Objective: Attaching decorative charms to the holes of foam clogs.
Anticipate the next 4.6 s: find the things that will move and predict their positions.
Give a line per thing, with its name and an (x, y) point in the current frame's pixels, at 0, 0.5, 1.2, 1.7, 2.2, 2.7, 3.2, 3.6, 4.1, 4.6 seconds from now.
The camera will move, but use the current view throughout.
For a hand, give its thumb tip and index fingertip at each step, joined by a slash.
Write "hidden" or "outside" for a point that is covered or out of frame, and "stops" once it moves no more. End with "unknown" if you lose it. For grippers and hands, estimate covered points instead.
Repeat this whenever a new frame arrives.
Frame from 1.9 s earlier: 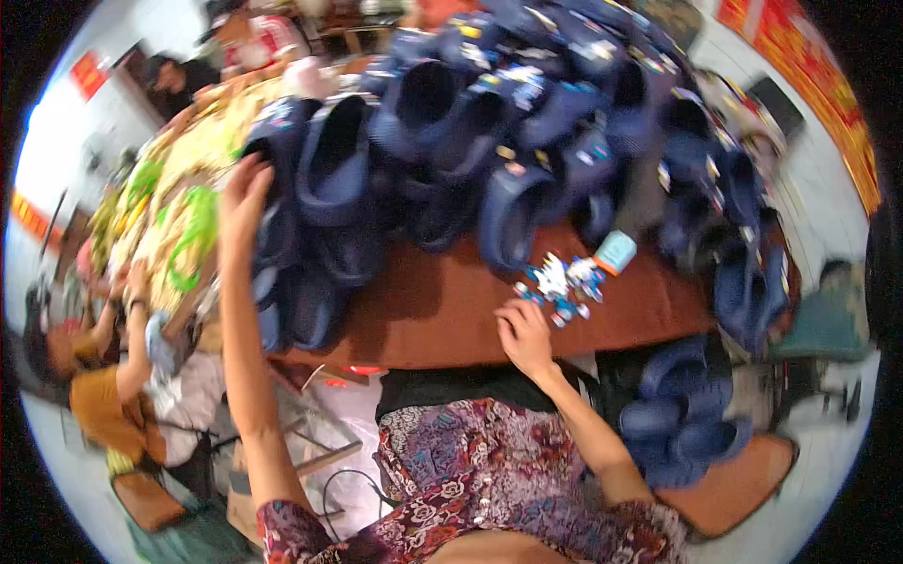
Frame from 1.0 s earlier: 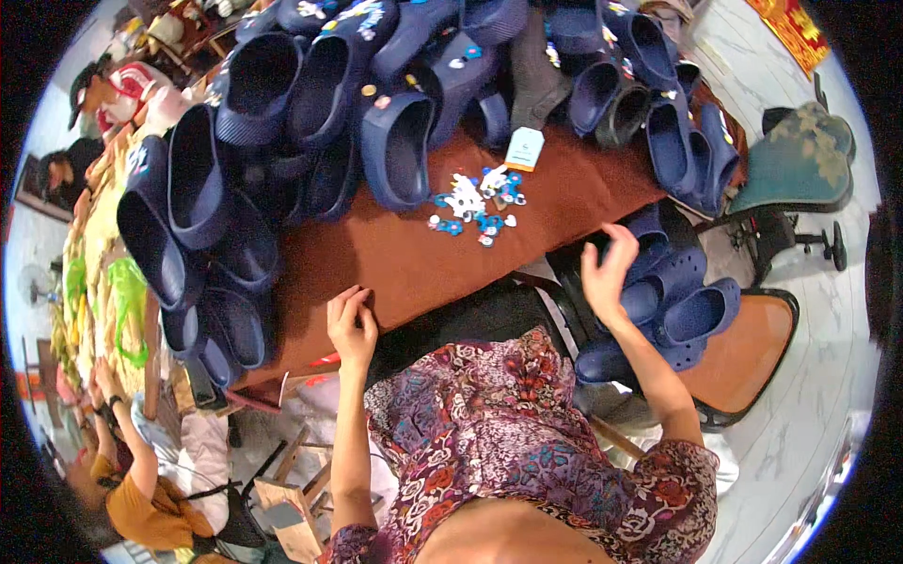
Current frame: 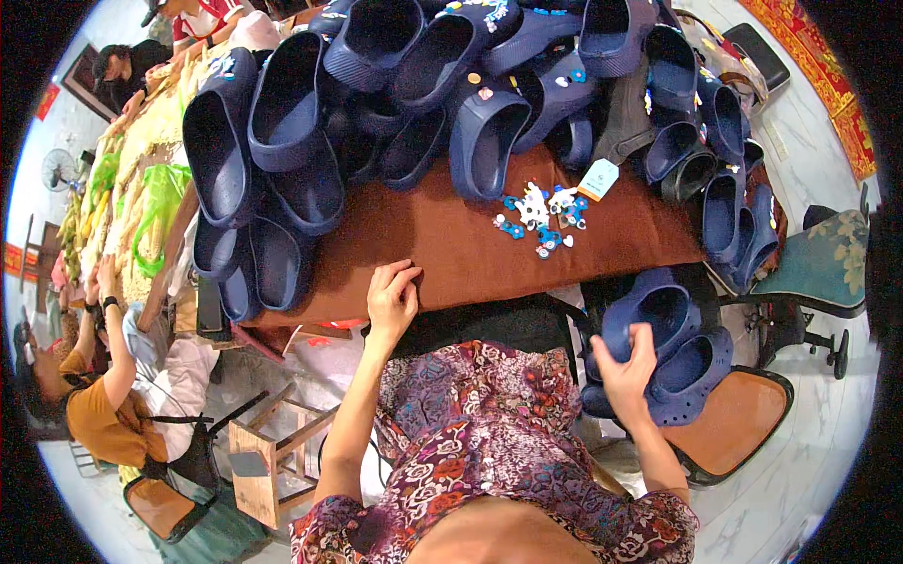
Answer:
navy foam clog: (643, 316) (617, 349) (486, 281) (440, 278) (430, 265) (436, 270) stops
blue flower charm: hidden hidden hidden hidden hidden (518, 239) (476, 265) (475, 263) (501, 240) (500, 246)
left hand: (408, 283)/(415, 270) (433, 280)/(441, 266) (488, 353)/(445, 295) (430, 322)/(406, 289) (405, 328)/(382, 299) (472, 306)/(456, 286) (469, 293)/(452, 275) (471, 298)/(453, 278) (467, 297)/(445, 282) (464, 295)/(445, 282)
right hand: (598, 341)/(623, 337) (557, 408)/(582, 409) (503, 410)/(501, 409) (466, 398)/(455, 387) (527, 249)/(528, 233) (521, 245)/(523, 233) (477, 274)/(481, 261) (479, 269)/(479, 256) (508, 246)/(507, 237) (550, 227)/(546, 207)

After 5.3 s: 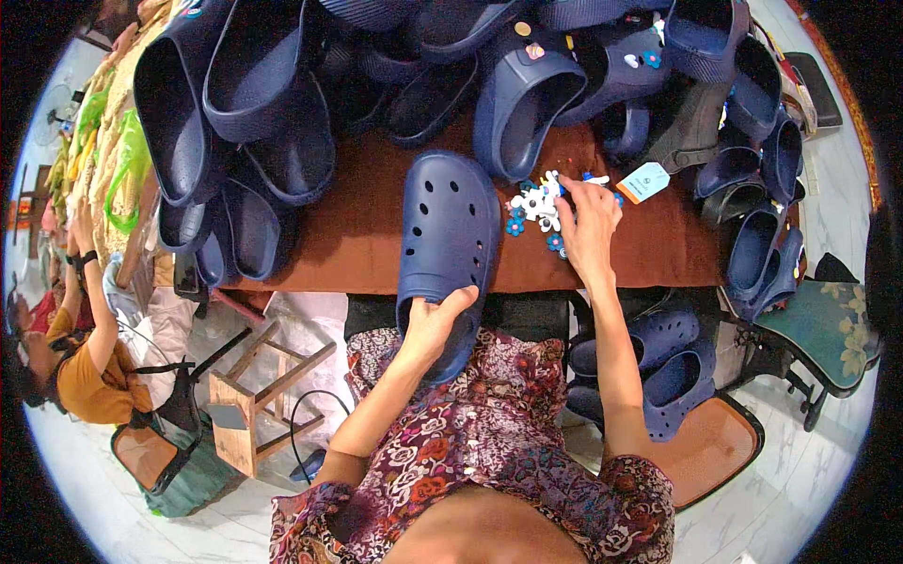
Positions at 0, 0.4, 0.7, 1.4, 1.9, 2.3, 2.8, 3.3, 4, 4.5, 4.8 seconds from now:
navy foam clog: (447, 257) (447, 256) (447, 255) (448, 256) (446, 256) (443, 257) (445, 257) (446, 281) stops
white cartoon dog charm: hidden (571, 195) (495, 255) (480, 260) (478, 261) (472, 258) (476, 263) (474, 301) stops
white cartoon dog charm: hidden hidden hidden hidden hidden hidden hidden (529, 205) (533, 204) (501, 223) (476, 233)
left hand: (471, 284)/(456, 260) (475, 283)/(453, 256) (475, 283)/(454, 252) (477, 285)/(459, 258) (477, 288)/(461, 263) (459, 275)/(454, 260) (431, 264)/(444, 246) (428, 294)/(439, 272) (417, 291)/(433, 252) (420, 299)/(440, 247) (423, 300)/(443, 247)
right hand: (563, 200)/(568, 180) (574, 203)/(581, 187) (506, 257)/(500, 245) (489, 259)/(490, 252) (487, 261)/(489, 259) (481, 260)/(484, 259) (518, 244)/(517, 234) (539, 220)/(541, 198) (533, 217)/(538, 196) (517, 218)/(515, 215) (494, 221)/(494, 209)

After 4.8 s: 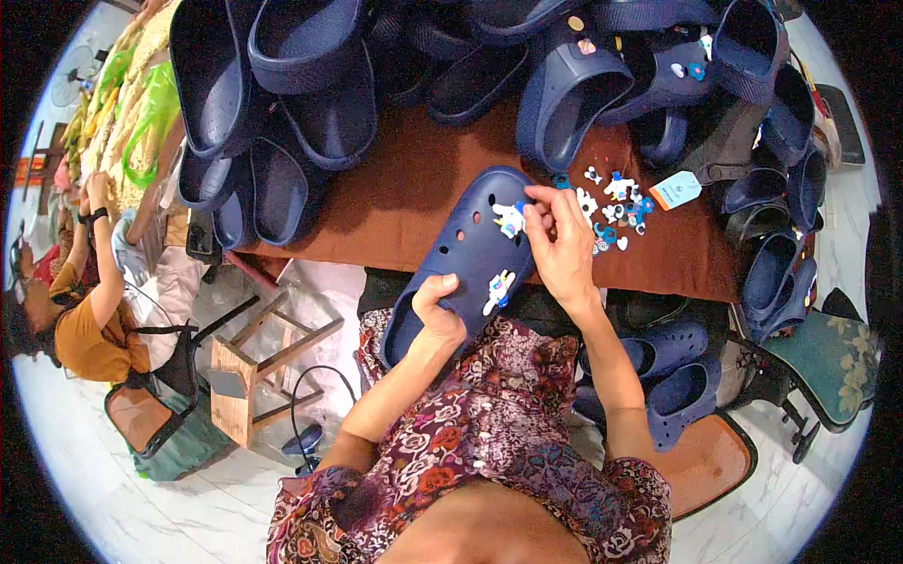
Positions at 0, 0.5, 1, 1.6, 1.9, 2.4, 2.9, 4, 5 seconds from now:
white cartoon dog charm: (498, 292) (499, 291) (500, 292) (499, 291) (499, 290) (496, 290) (494, 291) (497, 292) (503, 315)
white cartoon dog charm: (511, 219) (509, 217) (516, 212) (511, 210) (512, 210) (513, 211) (510, 210) (514, 212) (537, 222)
white cartoon dog charm: hidden hidden hidden hidden hidden (583, 207) (583, 207) (581, 199) (491, 264)
left hand: (451, 281)/(474, 229) (454, 280)/(475, 230) (455, 286)/(475, 232) (457, 282)/(479, 231) (456, 276)/(478, 228) (450, 271)/(467, 236) (444, 268)/(460, 239) (442, 253)/(462, 239) (450, 266)/(476, 255)
right hand: (530, 209)/(531, 197) (519, 218)/(529, 200) (516, 212)/(533, 198) (520, 210)/(532, 194) (528, 212)/(532, 195) (611, 223)/(605, 211) (595, 255)/(607, 237) (583, 213)/(587, 184) (498, 271)/(492, 245)

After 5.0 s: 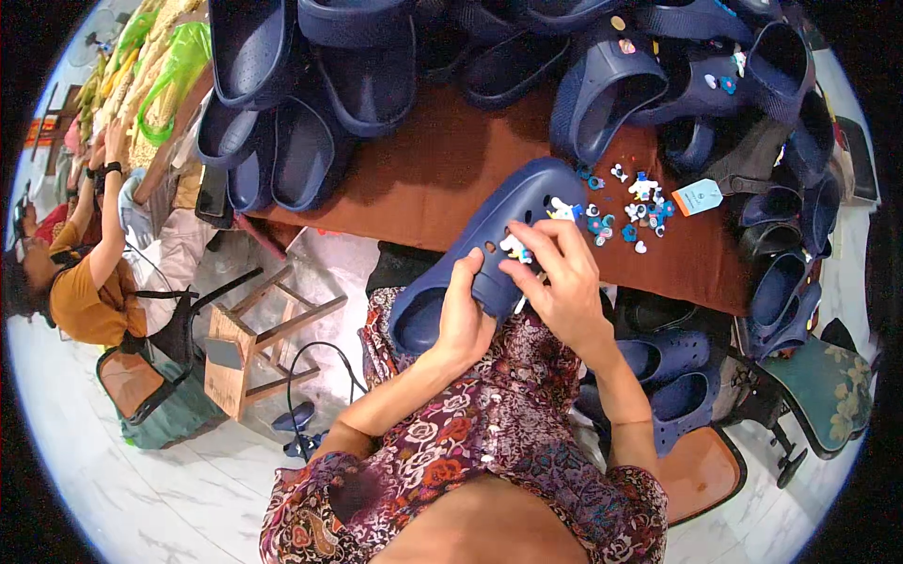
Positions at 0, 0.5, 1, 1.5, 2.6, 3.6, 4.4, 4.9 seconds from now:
white cartoon dog charm: (521, 302) (534, 296) (532, 299) (523, 297) (517, 291) (517, 285) stops
white cartoon dog charm: (516, 248) (520, 258) (523, 260) (510, 242) (502, 228) (500, 220) (498, 214) (500, 210)
small white heart charm: (639, 247) (639, 247) (639, 247) (639, 247) hidden hidden (638, 247) (566, 248)
left hand: (472, 248)/(498, 239) (487, 262)/(511, 252) (494, 266)/(518, 256) (491, 257)/(506, 243) (481, 239)/(503, 228) (476, 230)/(497, 221) (448, 223)/(489, 219) (442, 214)/(496, 211)
right hand: (521, 257)/(519, 228) (540, 252)/(532, 233) (540, 259)/(534, 242) (536, 243)/(526, 221) (581, 210)/(581, 190) (584, 214)/(584, 198) (638, 253)/(645, 242) (570, 255)/(572, 242)

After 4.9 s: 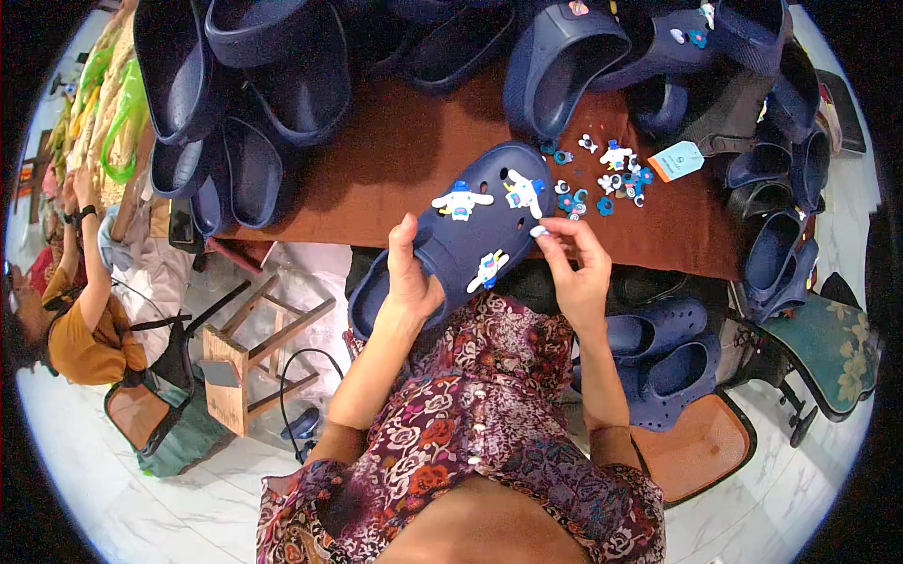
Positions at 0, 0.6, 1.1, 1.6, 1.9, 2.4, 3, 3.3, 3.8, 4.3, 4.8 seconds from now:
white cartoon dog charm: (461, 200) (462, 206) (467, 213) (452, 212) (452, 210) (455, 210) (459, 212) (463, 216) (469, 216) (472, 217) (461, 208)
small white heart charm: (538, 231) (523, 228) (525, 231) (519, 225) (518, 225) (518, 226) (519, 228) (521, 234) (524, 235) (527, 236) (524, 223)
round lollipop charm with pink bow: hidden hidden hidden hidden (572, 214) (574, 215) (572, 201) (498, 199) (491, 200) (492, 203) (481, 190)
left hand: (400, 212)/(459, 200) (419, 229)/(472, 201) (445, 257)/(483, 204) (411, 233)/(461, 212) (413, 229)/(456, 209) (426, 237)/(457, 210) (437, 247)/(463, 212) (443, 258)/(466, 223) (452, 260)/(472, 226) (459, 266)/(477, 233) (446, 249)/(467, 213)
right hand: (543, 238)/(544, 224) (528, 232)/(544, 219) (527, 232)/(551, 216) (539, 230)/(548, 219) (593, 217)/(594, 212) (574, 223)/(584, 212) (572, 204)/(576, 192) (512, 197)/(513, 183) (498, 195)/(506, 185) (496, 194)/(504, 189) (579, 181)/(577, 168)

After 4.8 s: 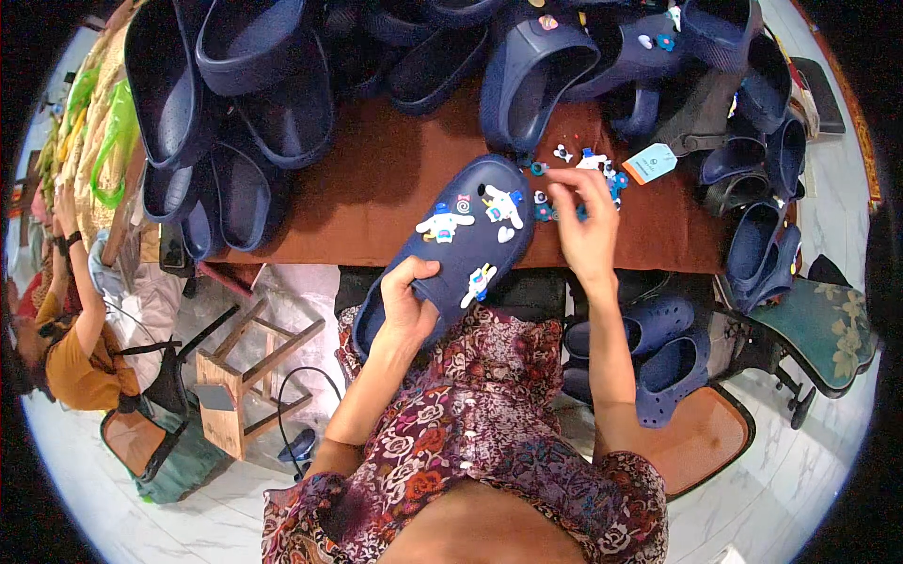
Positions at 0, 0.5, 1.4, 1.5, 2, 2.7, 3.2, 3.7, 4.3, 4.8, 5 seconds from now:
white cartoon dog charm: (502, 206) (501, 205) (505, 205) (506, 204) (507, 206) (502, 212) (508, 213) (509, 215) (511, 214) (515, 227) (515, 224)
white cartoon dog charm: (444, 223) (441, 222) (448, 221) (449, 221) (448, 220) (450, 222) (453, 221) (453, 229) stops
small white heart charm: (505, 234) (504, 233) (509, 233) (509, 233) (510, 232) (510, 235) (511, 234) (511, 239) (510, 242) stops
round lollipop charm with pink bow: (463, 204) (462, 203) (467, 203) (467, 203) (468, 202) (469, 204) (472, 203) (472, 209) (471, 211) (476, 222) (477, 217)
round lollipop charm with pink bow: hidden (556, 210) (518, 188) (519, 188) (521, 192) (483, 192) (486, 185) (483, 191) (485, 193) hidden hidden
left hand: (431, 263)/(450, 228) (424, 261)/(443, 230) (431, 262)/(449, 230) (430, 262)/(449, 230) (433, 258)/(450, 230) (434, 263)/(454, 229) (440, 264)/(457, 234) (444, 277)/(459, 247) (439, 275)/(455, 245) (440, 288)/(456, 252) (442, 285)/(457, 249)
right hand: (557, 190)/(555, 179) (579, 223)/(580, 213) (526, 208)/(517, 186) (526, 209)/(519, 187) (527, 211)/(522, 191) (490, 195)/(492, 181) (489, 186)/(485, 160) (483, 190)/(474, 162) (491, 176)/(482, 160) (488, 210)/(474, 187) (487, 207)/(477, 190)

